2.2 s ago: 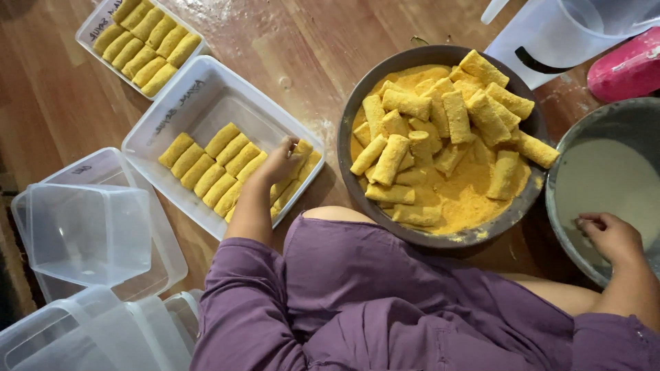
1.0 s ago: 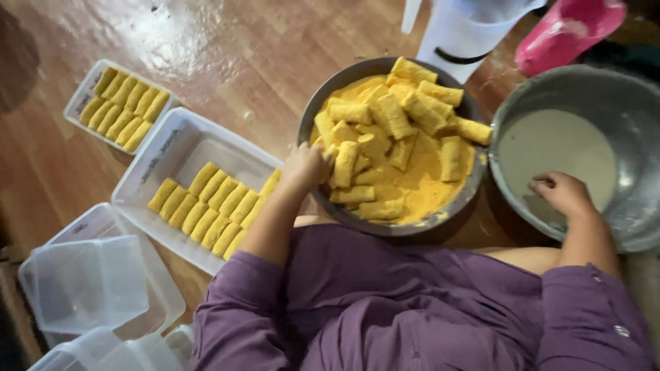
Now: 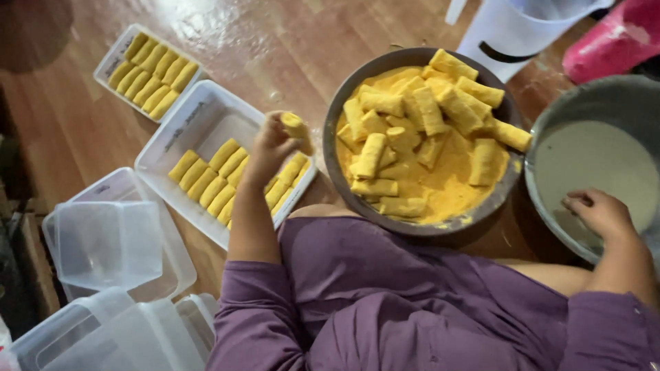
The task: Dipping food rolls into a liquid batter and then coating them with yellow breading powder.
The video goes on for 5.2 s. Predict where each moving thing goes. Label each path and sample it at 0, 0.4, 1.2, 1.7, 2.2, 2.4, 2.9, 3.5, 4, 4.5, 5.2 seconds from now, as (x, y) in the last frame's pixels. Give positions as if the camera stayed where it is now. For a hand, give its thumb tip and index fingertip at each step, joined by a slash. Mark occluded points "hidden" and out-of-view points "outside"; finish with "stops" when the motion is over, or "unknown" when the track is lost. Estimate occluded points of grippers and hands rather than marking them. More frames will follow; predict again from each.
yellow breaded roll: (296, 131) (280, 151) (282, 157) stops
yellow breaded roll: (370, 156) (370, 156) (370, 156) (384, 156) (267, 135) (264, 147) (277, 146) (273, 154) stops
yellow breaded roll: (355, 118) (355, 118) (355, 118) (355, 118) (355, 118) (355, 118) (355, 118) (354, 121) (358, 119) (254, 128) (267, 139)
left hand: (304, 142)/(293, 119) (281, 157)/(276, 145) (304, 134)/(300, 132) (390, 169)/(384, 157) (271, 141)/(266, 125) (265, 147)/(260, 136) (274, 150)/(273, 134) (351, 110)/(342, 119) (366, 127)/(364, 103) (255, 130)/(252, 115) (263, 141)/(264, 131)
right hand: (565, 200)/(569, 198) (561, 201)/(567, 201) (568, 200)/(573, 198) (582, 202)/(582, 200) (572, 208)/(574, 208) (564, 209)/(568, 208) (564, 205)/(569, 205) (566, 200)/(570, 198) (572, 200)/(573, 198) (564, 208)/(569, 209) (559, 206)/(563, 206)

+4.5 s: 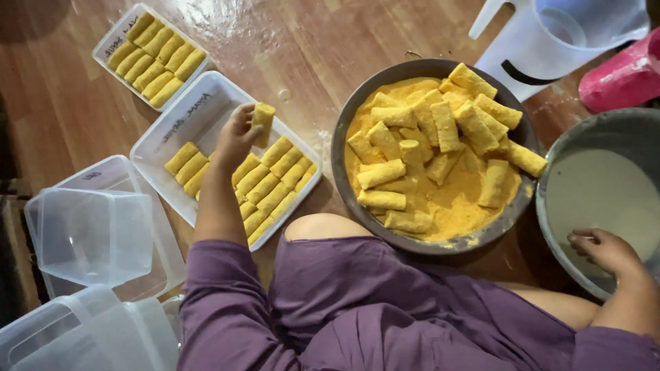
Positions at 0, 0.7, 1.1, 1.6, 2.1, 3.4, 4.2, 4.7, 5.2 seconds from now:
yellow breaded roll: (262, 124) (273, 135) (269, 139) (265, 143) stops
yellow breaded roll: hidden hidden hidden (375, 90) (401, 120) (260, 129) (253, 135) stops
yellow breaded roll: (394, 116) (394, 116) (394, 116) (394, 116) (394, 116) (394, 116) (390, 101) (409, 98) (404, 88)
left hand: (264, 127)/(261, 110) (269, 138)/(271, 127) (303, 107)/(305, 113) (395, 105)/(387, 98) (427, 142)/(427, 119) (278, 131)/(257, 123) (381, 108)/(386, 90) (412, 110)/(413, 91) (410, 98)/(406, 76)
right hand: (571, 235)/(574, 235) (565, 232)/(567, 231) (568, 229)/(573, 226) (579, 226)/(584, 221) (568, 227)/(572, 220) (558, 233)/(559, 225) (561, 224)/(564, 220) stops

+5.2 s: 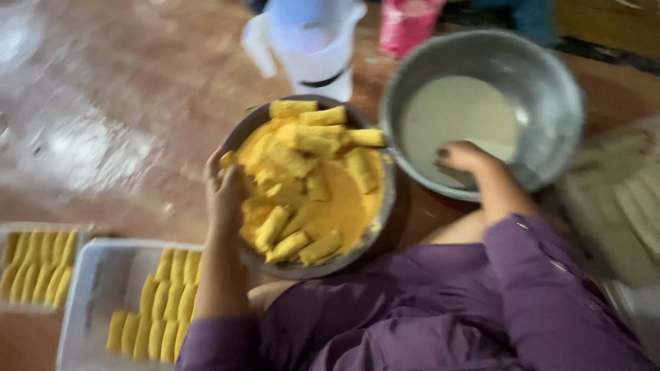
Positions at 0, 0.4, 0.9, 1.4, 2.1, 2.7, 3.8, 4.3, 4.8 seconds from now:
yellow breaded roll: (229, 162) (326, 202) (339, 198) (352, 195) (354, 208) (355, 201) (352, 221) (355, 212) (351, 222)
left hand: (236, 168)/(222, 153) (335, 199)/(329, 187) (361, 214)/(354, 190) (360, 205)/(353, 178) (346, 203)/(331, 219) (366, 203)/(329, 199) (358, 206)/(354, 193) (354, 211)/(352, 188) (352, 204)/(359, 212)

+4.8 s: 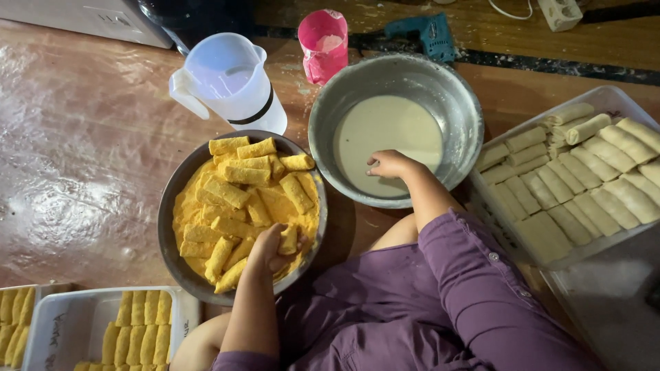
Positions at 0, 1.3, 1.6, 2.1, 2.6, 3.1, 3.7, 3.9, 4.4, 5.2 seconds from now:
yellow breaded roll: (289, 239) (288, 229) (292, 226) (287, 222) (111, 268) (92, 332) (98, 341) stops
yellow breaded roll: hidden hidden hidden hidden (206, 232) (206, 232) (206, 232) (204, 232) (183, 224) (67, 333)
left hand: (287, 222)/(297, 228) (273, 223)/(270, 216) (301, 227)/(287, 223) (295, 229)/(284, 218) (123, 282)/(113, 266) (90, 340)/(88, 328) (136, 255)/(136, 259) (192, 229)/(187, 246) (169, 231)/(154, 223) (62, 345)/(49, 336)
right hand: (370, 172)/(372, 164) (369, 174)/(370, 165) (370, 174)/(371, 165) (368, 175)/(369, 167) (377, 176)/(381, 170) (388, 176)/(395, 171) (377, 181)/(383, 175) (372, 184)/(377, 175) (369, 180)/(372, 172) (401, 171)/(400, 167)

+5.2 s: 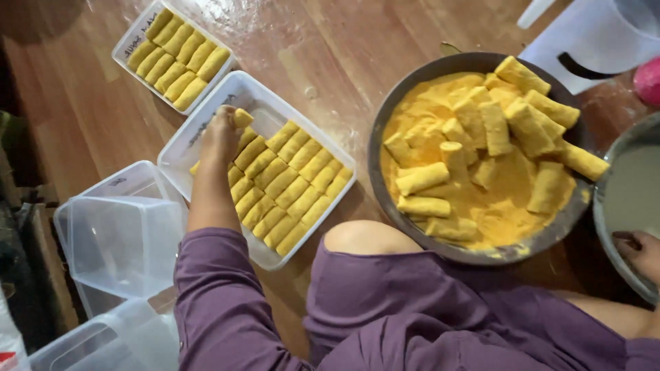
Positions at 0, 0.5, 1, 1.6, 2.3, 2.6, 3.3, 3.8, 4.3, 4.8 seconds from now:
yellow breaded roll: (240, 121) (239, 129) (229, 135) stops
yellow breaded roll: (401, 150) (401, 150) (401, 150) (473, 174) (480, 209) (498, 207) (357, 102) (271, 117) (274, 124) (272, 130)
left hand: (242, 131)/(236, 113) (243, 129)/(234, 122) (375, 120)/(371, 125) (497, 181)/(495, 156) (507, 214)/(495, 199) (518, 231)/(532, 214) (371, 121)/(372, 93) (276, 119)/(272, 108) (277, 128)/(272, 117) (434, 167)/(427, 160)
right hand: (616, 241)/(613, 235) (621, 248)/(620, 244) (612, 241)/(618, 235) (631, 243)/(629, 233) (631, 242)/(628, 230) (630, 244)/(628, 234) (617, 244)/(614, 239) (611, 249)/(608, 246) (611, 251)/(607, 243) (607, 237)/(613, 229)

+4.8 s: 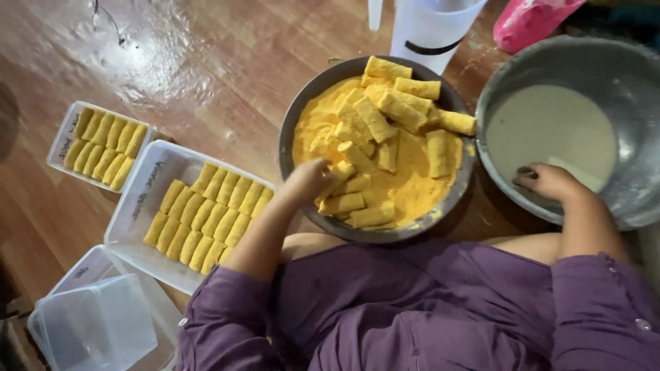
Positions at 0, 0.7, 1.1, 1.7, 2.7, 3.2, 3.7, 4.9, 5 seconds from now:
yellow breaded roll: (334, 179) (193, 157) (186, 167) (195, 171) (193, 177) stops
yellow breaded roll: (357, 158) (357, 158) (357, 158) (357, 158) (380, 165) (224, 160) (172, 161) (177, 172) (177, 172)
left hand: (331, 172)/(328, 168) (202, 165)/(192, 153) (184, 171)/(179, 162) (196, 175)/(179, 163) (371, 170)/(380, 154) (222, 161)/(212, 144) (177, 165)/(165, 151) (163, 193)/(169, 190) (164, 188)/(168, 190)
right hand: (513, 181)/(521, 172) (531, 190)/(535, 187) (539, 189)/(542, 186) (531, 190)/(531, 185) (518, 184)/(524, 177) (529, 190)/(533, 189) (537, 191)/(541, 186) (541, 193)/(543, 190) (542, 193)/(543, 188)

